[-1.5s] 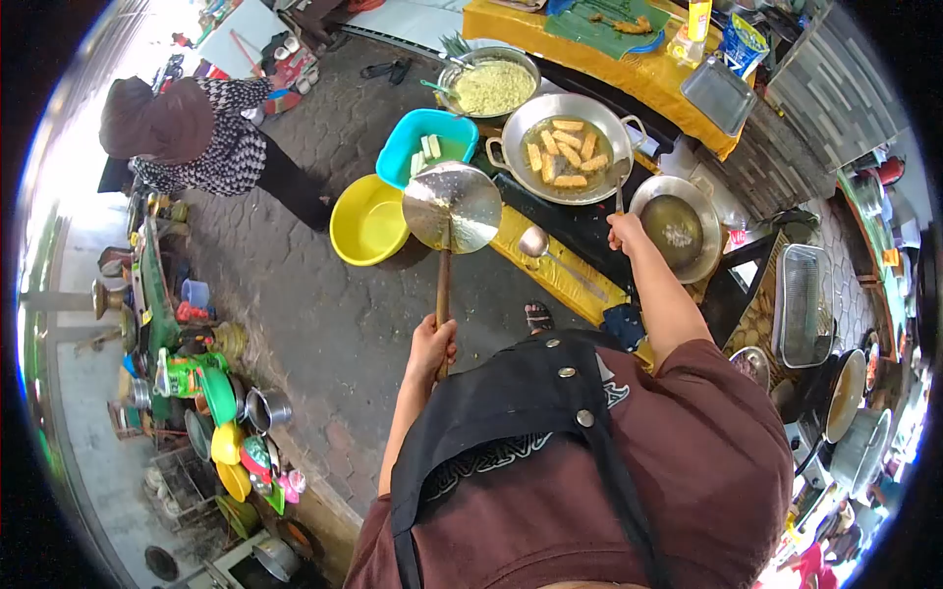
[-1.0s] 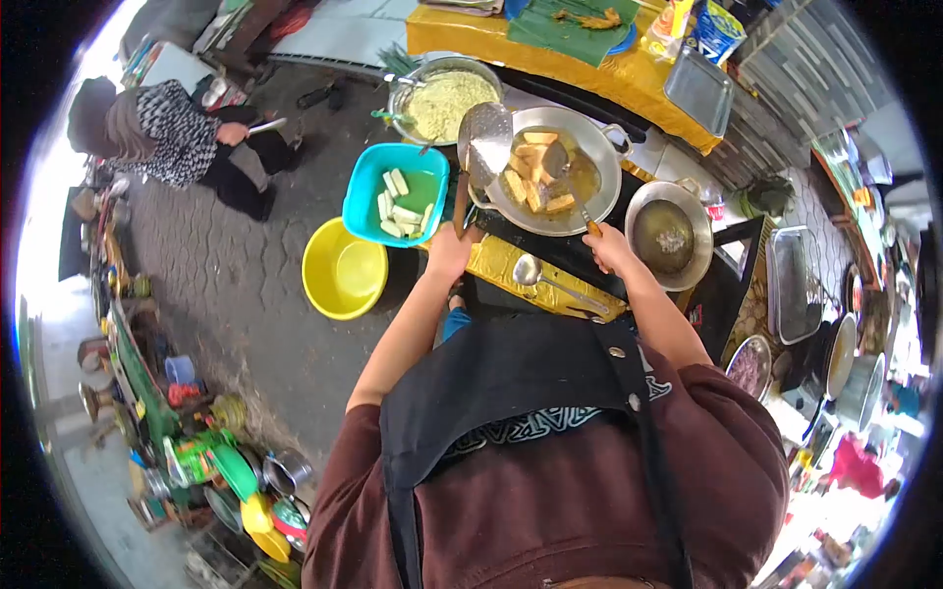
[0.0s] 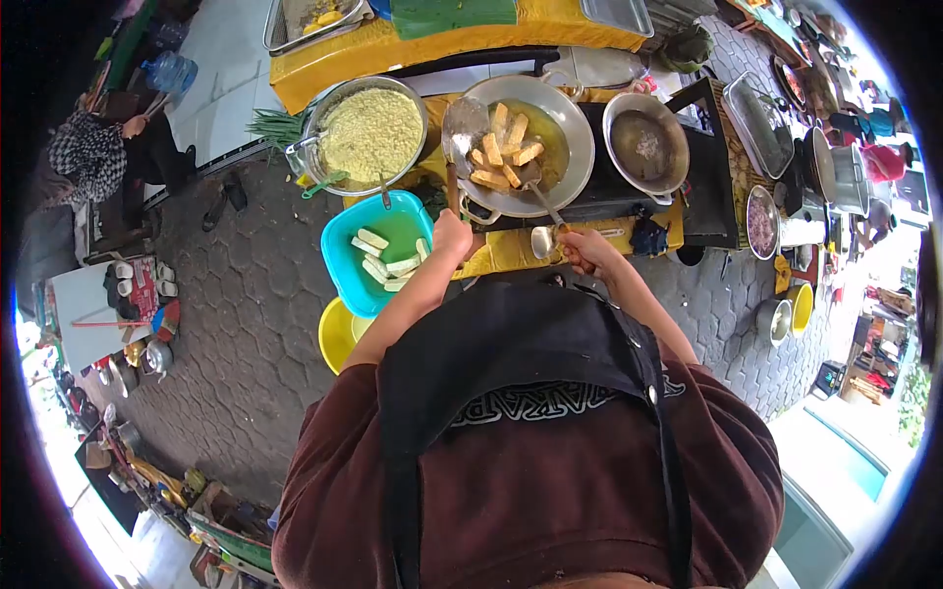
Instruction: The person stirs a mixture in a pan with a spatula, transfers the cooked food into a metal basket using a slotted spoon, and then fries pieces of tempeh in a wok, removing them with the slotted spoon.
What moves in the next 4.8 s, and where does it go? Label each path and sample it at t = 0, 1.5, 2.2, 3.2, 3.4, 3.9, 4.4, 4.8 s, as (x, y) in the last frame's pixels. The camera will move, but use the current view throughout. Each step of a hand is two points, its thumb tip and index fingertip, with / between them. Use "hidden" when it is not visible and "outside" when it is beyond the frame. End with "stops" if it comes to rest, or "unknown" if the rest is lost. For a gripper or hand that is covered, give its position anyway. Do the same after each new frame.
round slotted spoon with wooden handle: (455, 156) (481, 157) (476, 159) (496, 163) (490, 162) (466, 160) (491, 177) (499, 172)
metal spatula with orange handle: (547, 205) (574, 168) (611, 170) (551, 186) (555, 175) (591, 201) (562, 192) (608, 176)
batch of fried tempeh pieces: (504, 150) (511, 146) (507, 140) (512, 132) (504, 133) (481, 134) (503, 153) (501, 145)
left hand: (465, 222)/(452, 220) (494, 208)/(488, 209) (483, 209)/(476, 213) (489, 205)/(486, 209) (483, 206)/(479, 208) (450, 209)/(442, 212) (473, 215)/(469, 219) (477, 207)/(473, 210)
right hand: (562, 237)/(565, 244) (587, 200)/(593, 200) (628, 212)/(634, 205) (577, 228)/(579, 218) (582, 234)/(587, 224) (594, 242)/(601, 251) (579, 244)/(585, 239) (607, 225)/(607, 222)

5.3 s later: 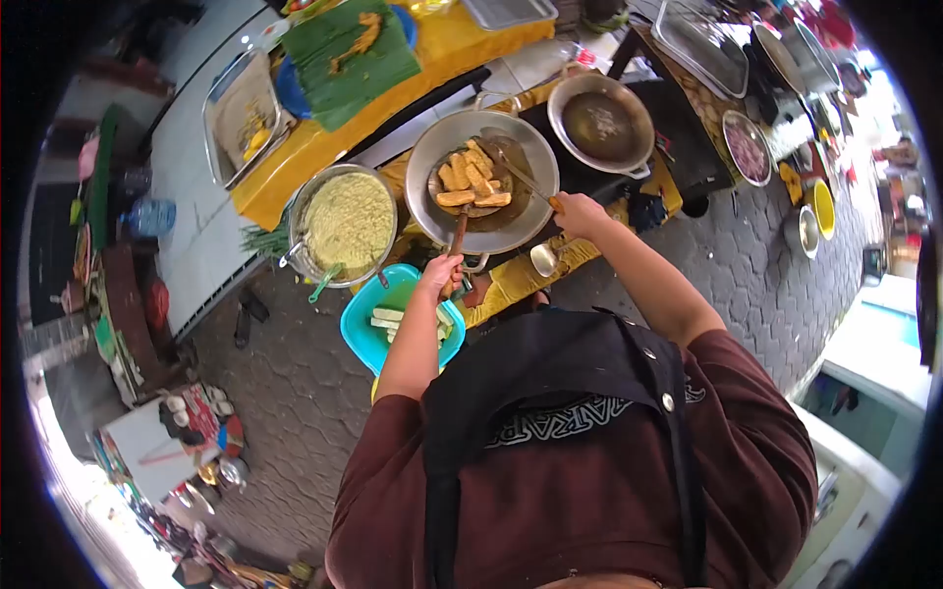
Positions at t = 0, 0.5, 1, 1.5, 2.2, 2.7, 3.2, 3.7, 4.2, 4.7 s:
round slotted spoon with wooden handle: (466, 208) (460, 205) (448, 200) (441, 224) (464, 240) (496, 228) (501, 234) (438, 224) (427, 220) (461, 223)
metal spatula with orange handle: (525, 180) (537, 180) (531, 180) (548, 188) (552, 190) (550, 180) (544, 191) (568, 201) (557, 228) (551, 237)
batch of fried tempeh pieces: (470, 177) (463, 174) (450, 168) (442, 192) (465, 206) (495, 195) (496, 202) (444, 193) (442, 198) (477, 198)
left hand: (462, 256)/(459, 260) (462, 273)/(463, 273) (456, 271)/(455, 269) (445, 287)/(446, 284) (466, 290)/(467, 292) (506, 279)/(505, 284) (516, 281)/(517, 284) (437, 279)/(434, 278) (407, 271)/(401, 270) (434, 273)/(436, 270)
right hand: (558, 216)/(562, 207) (588, 223)/(587, 202) (582, 231)/(580, 205) (580, 241)/(587, 221) (581, 244)/(587, 226) (586, 240)/(591, 216) (586, 245)/(590, 221) (595, 258)/(602, 245) (579, 276)/(587, 266) (570, 292)/(582, 279)

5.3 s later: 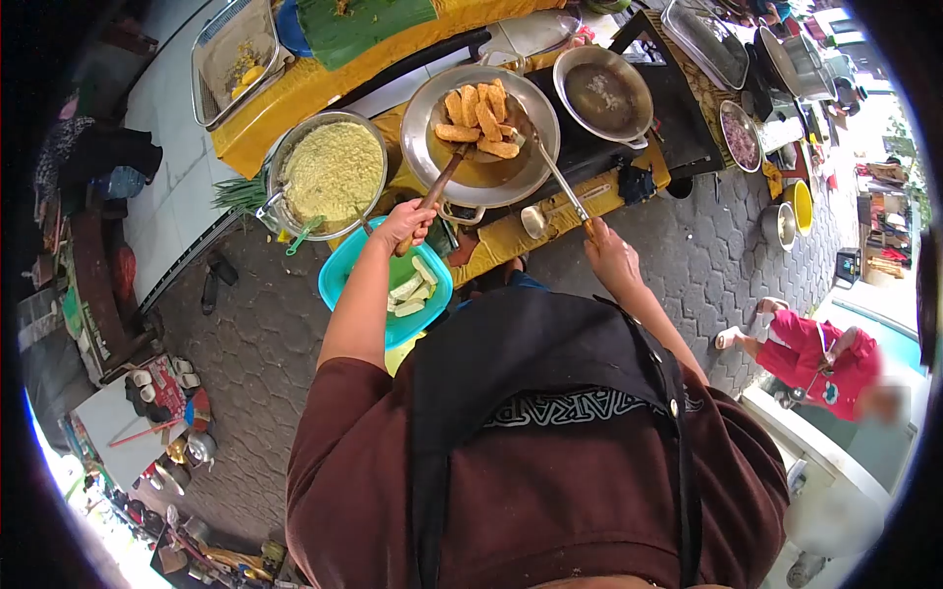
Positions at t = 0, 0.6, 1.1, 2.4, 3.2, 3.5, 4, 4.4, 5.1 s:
round slotted spoon with wooden handle: (463, 149) (437, 162) (467, 171) (470, 163) (493, 136) (482, 135) (462, 125) (470, 133) (463, 124)
metal spatula with orange handle: (556, 171) (568, 190) (562, 189) (561, 131) (580, 116) (581, 113) (585, 144) (576, 162) (576, 171)
batch of fried tempeh pieces: (479, 119) (457, 141) (489, 148) (476, 130) (502, 102) (490, 98) (474, 82) (483, 91) (480, 70)
left hand: (436, 214)/(438, 210) (405, 214)/(403, 212) (433, 222)/(435, 220) (475, 213)/(472, 214) (487, 199)/(487, 196) (470, 213)/(472, 205) (452, 217)/(454, 206) stops
right hand: (589, 244)/(598, 222) (591, 237)/(596, 238) (588, 239)/(592, 238) (587, 175)/(592, 160) (611, 173)/(613, 153) (612, 173)/(616, 153) (610, 193)/(613, 175) (597, 213)/(603, 203) (594, 222)/(601, 206)

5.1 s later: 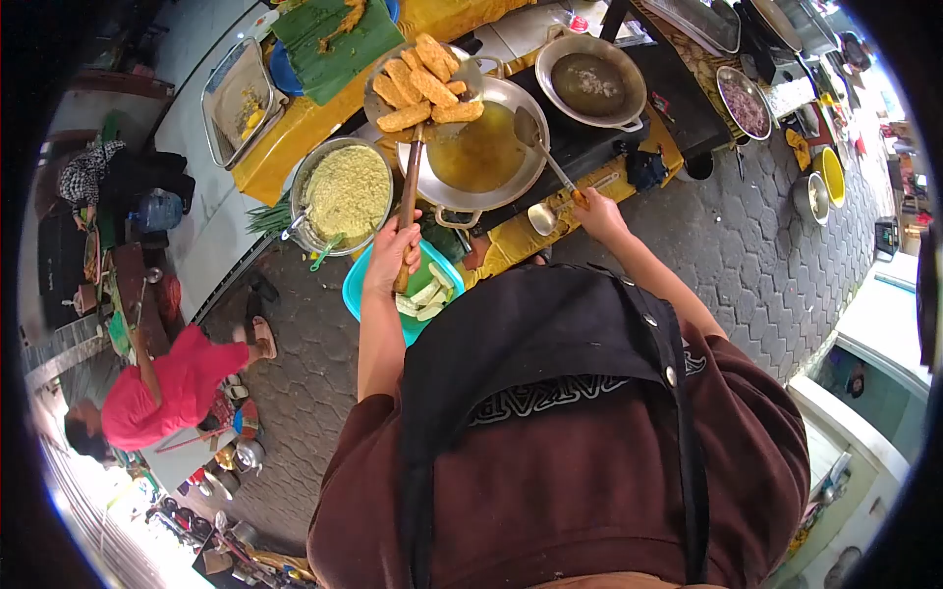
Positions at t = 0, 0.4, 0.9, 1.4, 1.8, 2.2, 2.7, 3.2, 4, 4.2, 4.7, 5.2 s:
round slotted spoon with wooden handle: (417, 138) (439, 176) (445, 176) (430, 150) (432, 149) (410, 112) (437, 186) (451, 163) (472, 146) (470, 145) (449, 136) (409, 99)
metal spatula with orange handle: (553, 162) (553, 152) (536, 142) (543, 128) (553, 140) (538, 148) (537, 123) (501, 94) (500, 85) (500, 79) (522, 67) (531, 92)
batch of fried tempeh pieces: (423, 87) (444, 138) (449, 137) (434, 106) (437, 112) (411, 63) (444, 152) (447, 132) (459, 118) (459, 116) (441, 103) (405, 54)
left hand: (417, 228)/(421, 216) (434, 249)/(438, 243) (441, 249)/(443, 243) (431, 243)/(436, 232) (433, 231)/(436, 221) (419, 219)/(422, 204) (440, 247)/(440, 246) (470, 209)/(469, 216) (506, 185)/(506, 188) (501, 189)/(501, 191) (474, 199)/(476, 197) (432, 200)/(434, 187)
right hand: (577, 211)/(585, 194) (577, 206)/(584, 188) (565, 201)/(573, 185) (576, 192)/(581, 171) (579, 198)/(588, 179) (573, 198)/(578, 179) (571, 173)/(577, 156) (549, 118)/(551, 109) (555, 96)/(547, 87) (561, 96)/(552, 84) (584, 112)/(581, 90) (578, 149)/(581, 132)

